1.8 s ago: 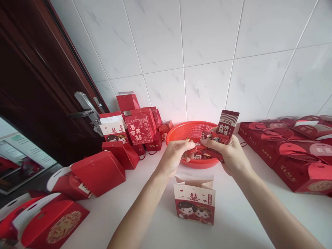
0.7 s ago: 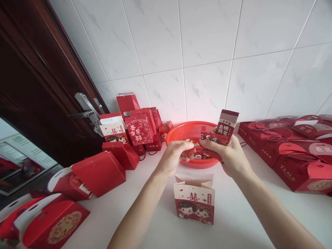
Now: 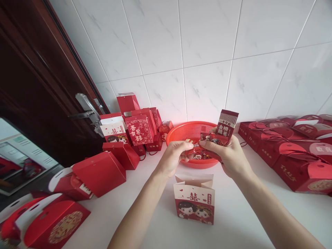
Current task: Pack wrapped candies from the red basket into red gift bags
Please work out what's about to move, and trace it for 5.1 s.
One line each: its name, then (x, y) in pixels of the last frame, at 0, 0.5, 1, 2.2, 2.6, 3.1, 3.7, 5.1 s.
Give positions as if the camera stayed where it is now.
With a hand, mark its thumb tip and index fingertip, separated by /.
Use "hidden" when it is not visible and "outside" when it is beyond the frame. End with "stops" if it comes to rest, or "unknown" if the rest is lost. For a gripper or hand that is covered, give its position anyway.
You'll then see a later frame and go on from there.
left hand: (193, 145)/(190, 154) (193, 145)/(190, 154) (193, 145)/(188, 154) (194, 146)/(189, 156) (194, 146)/(190, 156) (194, 146)/(190, 156) (193, 145)/(188, 157) (190, 141)/(191, 148)

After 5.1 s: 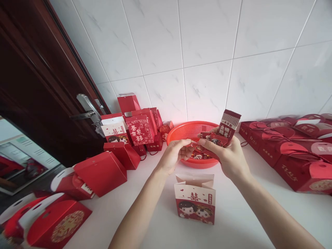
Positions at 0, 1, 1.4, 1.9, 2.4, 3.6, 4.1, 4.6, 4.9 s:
left hand: (191, 140)/(192, 148) (200, 143)/(193, 154) (199, 144)/(197, 154) (194, 140)/(198, 151) (194, 139)/(195, 155) (194, 146)/(194, 138) (195, 150)/(194, 136) (196, 148)/(195, 139) (192, 144)/(194, 140)
right hand: (199, 139)/(203, 137) (203, 140)/(210, 138) (202, 141)/(208, 138) (205, 140)/(212, 135) (202, 141)/(212, 135) (203, 149)/(208, 137) stops

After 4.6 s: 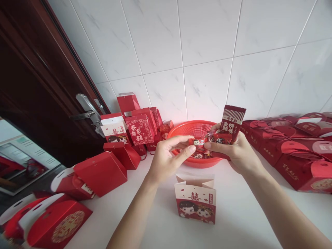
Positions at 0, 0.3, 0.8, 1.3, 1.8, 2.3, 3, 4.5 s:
gift bag with cartoon couple: (196, 201) (196, 201) (196, 201) (196, 201) (194, 176) stops
bunch of dark red snack packets: (228, 129) (227, 129) (224, 130) (232, 129) (212, 145) (220, 130) (223, 130) (225, 133)
small red wrapped candy: (199, 142) (198, 143) (200, 139) (205, 147) (197, 152) hidden hidden hidden
red nougat packet with white emblem: hidden hidden hidden hidden hidden (207, 142) (195, 135) (198, 142)
left hand: (196, 148)/(195, 139) (192, 144)/(194, 140) (191, 143)/(193, 138) (185, 174)/(189, 176) (188, 163)/(193, 158) (191, 157)/(194, 155) (192, 139)/(193, 145) (195, 144)/(195, 146)
right hand: (204, 146)/(211, 136) (204, 147)/(210, 136) (204, 138)/(207, 135) (209, 146)/(215, 136) (203, 152)/(211, 152) (202, 135)/(204, 139) (204, 133)/(206, 137) (204, 140)/(210, 142)

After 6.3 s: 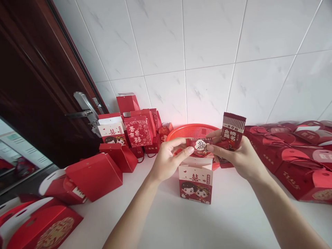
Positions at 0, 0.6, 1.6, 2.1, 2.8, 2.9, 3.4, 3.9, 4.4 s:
bunch of dark red snack packets: (231, 137) (231, 138) (232, 139) (226, 138) (227, 139) (228, 139) (210, 149) (210, 151) (212, 152)
red nougat packet with white emblem: (200, 145) (200, 146) (201, 144) (201, 149) (202, 151) (202, 151) (224, 226) (221, 229) (215, 228)
left hand: (196, 148)/(197, 146) (195, 147)/(194, 145) (191, 147)/(200, 144) (194, 145)/(196, 143) (195, 147)/(196, 146) (195, 148)/(198, 147) (223, 202)/(227, 216) (220, 208)/(220, 219) (213, 210)/(216, 220)
right hand: (207, 145)/(208, 140) (207, 144)/(212, 146) (208, 143)/(210, 142) (205, 145)/(208, 148) (206, 146)/(209, 149) (207, 146)/(210, 147) (197, 168)/(194, 164) (198, 168)/(195, 167) (199, 170)/(196, 170)

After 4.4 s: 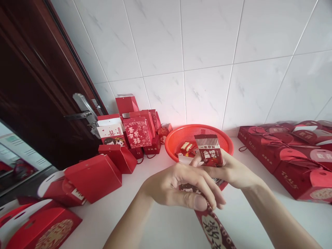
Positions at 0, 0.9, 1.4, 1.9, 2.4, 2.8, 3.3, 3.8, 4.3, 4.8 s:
bunch of dark red snack packets: (210, 153) (207, 154) (204, 154) (209, 153) (204, 153) (205, 149) (215, 148) (220, 142) (210, 150) (218, 142)
red nougat packet with white emblem: (213, 228) (209, 231) (209, 226) (208, 218) (212, 219) (214, 204) (201, 164) (203, 157) (197, 162) hidden
left hand: (211, 210)/(215, 220) (208, 215)/(213, 226) (209, 210)/(215, 219) (205, 199)/(209, 206) (207, 199)/(215, 207) (207, 182)/(211, 188) (198, 154)/(201, 155) (187, 162)/(191, 163) (190, 177)/(192, 159) (190, 176)/(192, 159)
right hand: (198, 171)/(195, 170) (196, 173)/(190, 170) (191, 171)/(184, 169) (196, 169)/(191, 167) (193, 167)/(185, 165) (194, 159)/(188, 159) (203, 158)/(202, 162) (207, 151)/(209, 155) (200, 157)/(203, 162) (201, 146)/(206, 153)

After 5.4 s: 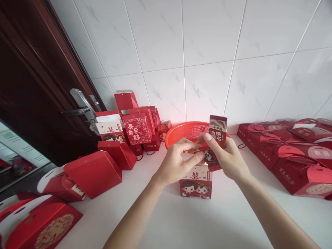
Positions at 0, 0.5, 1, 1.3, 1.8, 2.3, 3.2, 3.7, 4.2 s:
bunch of dark red snack packets: (216, 138) (218, 135) (218, 137) (214, 139) (213, 139) (214, 141) (216, 138) (222, 134) (213, 144)
small red candy with black label: (200, 147) (195, 142) (195, 148) (193, 147) (193, 147) (194, 148) (197, 151) (200, 145) (197, 160)
left hand: (206, 153)/(207, 151) (191, 138)/(193, 142) (192, 140)/(192, 143) (190, 138)/(190, 142) (192, 140)/(192, 147) (193, 140)/(194, 143) (197, 144)/(198, 145) (188, 155)/(191, 156) (187, 187)/(192, 166)
right hand: (201, 134)/(198, 144) (199, 145)/(200, 144) (197, 151)/(198, 146) (195, 153)/(196, 150) (196, 153)/(199, 154) (196, 154)/(200, 154) (198, 147)/(200, 151) (205, 142)/(206, 145) (201, 157)/(200, 159)

